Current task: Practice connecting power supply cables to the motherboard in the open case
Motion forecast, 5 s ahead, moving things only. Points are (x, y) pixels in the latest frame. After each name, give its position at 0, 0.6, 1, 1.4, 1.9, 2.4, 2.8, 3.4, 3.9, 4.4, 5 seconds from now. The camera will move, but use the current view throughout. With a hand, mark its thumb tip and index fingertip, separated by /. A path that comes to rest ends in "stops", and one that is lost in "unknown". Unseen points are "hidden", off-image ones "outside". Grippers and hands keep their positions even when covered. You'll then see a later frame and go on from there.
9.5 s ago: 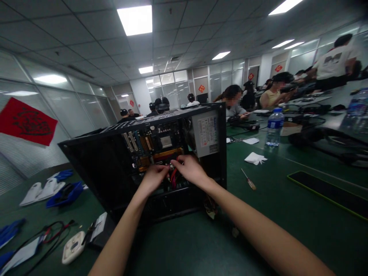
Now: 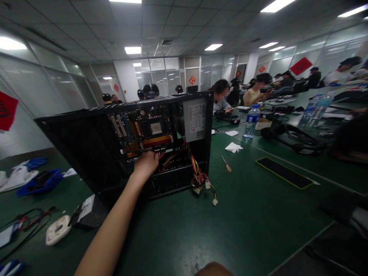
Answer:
black 24-pin power connector with multicolored wires: (159, 153) (158, 154) (159, 154) (159, 154) (160, 153) (163, 157) (163, 157) (138, 142) (142, 154) (142, 133) (151, 128)
left hand: (158, 154)/(156, 160) (155, 154)/(154, 153) (158, 155)/(158, 156) (156, 157)/(159, 156) (156, 157)/(159, 155) (159, 162)/(162, 161) (159, 156)/(161, 156) (132, 133)/(137, 135) (139, 134)/(143, 153) (125, 127)/(134, 132) (142, 138)/(148, 137)

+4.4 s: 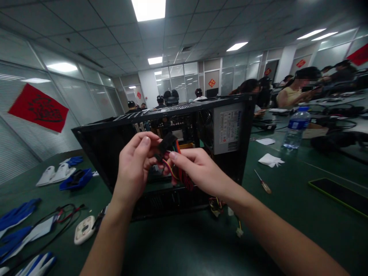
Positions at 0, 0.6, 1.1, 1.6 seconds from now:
black 24-pin power connector with multicolored wires: (167, 144) (178, 138) (175, 143) (174, 145)
left hand: (151, 137)/(158, 141) (168, 150)/(173, 147) (167, 146)/(173, 147) (164, 142)/(171, 145)
right hand: (167, 156)/(169, 177) (182, 141)/(170, 166) (174, 152)/(171, 170) (169, 156)/(173, 169)

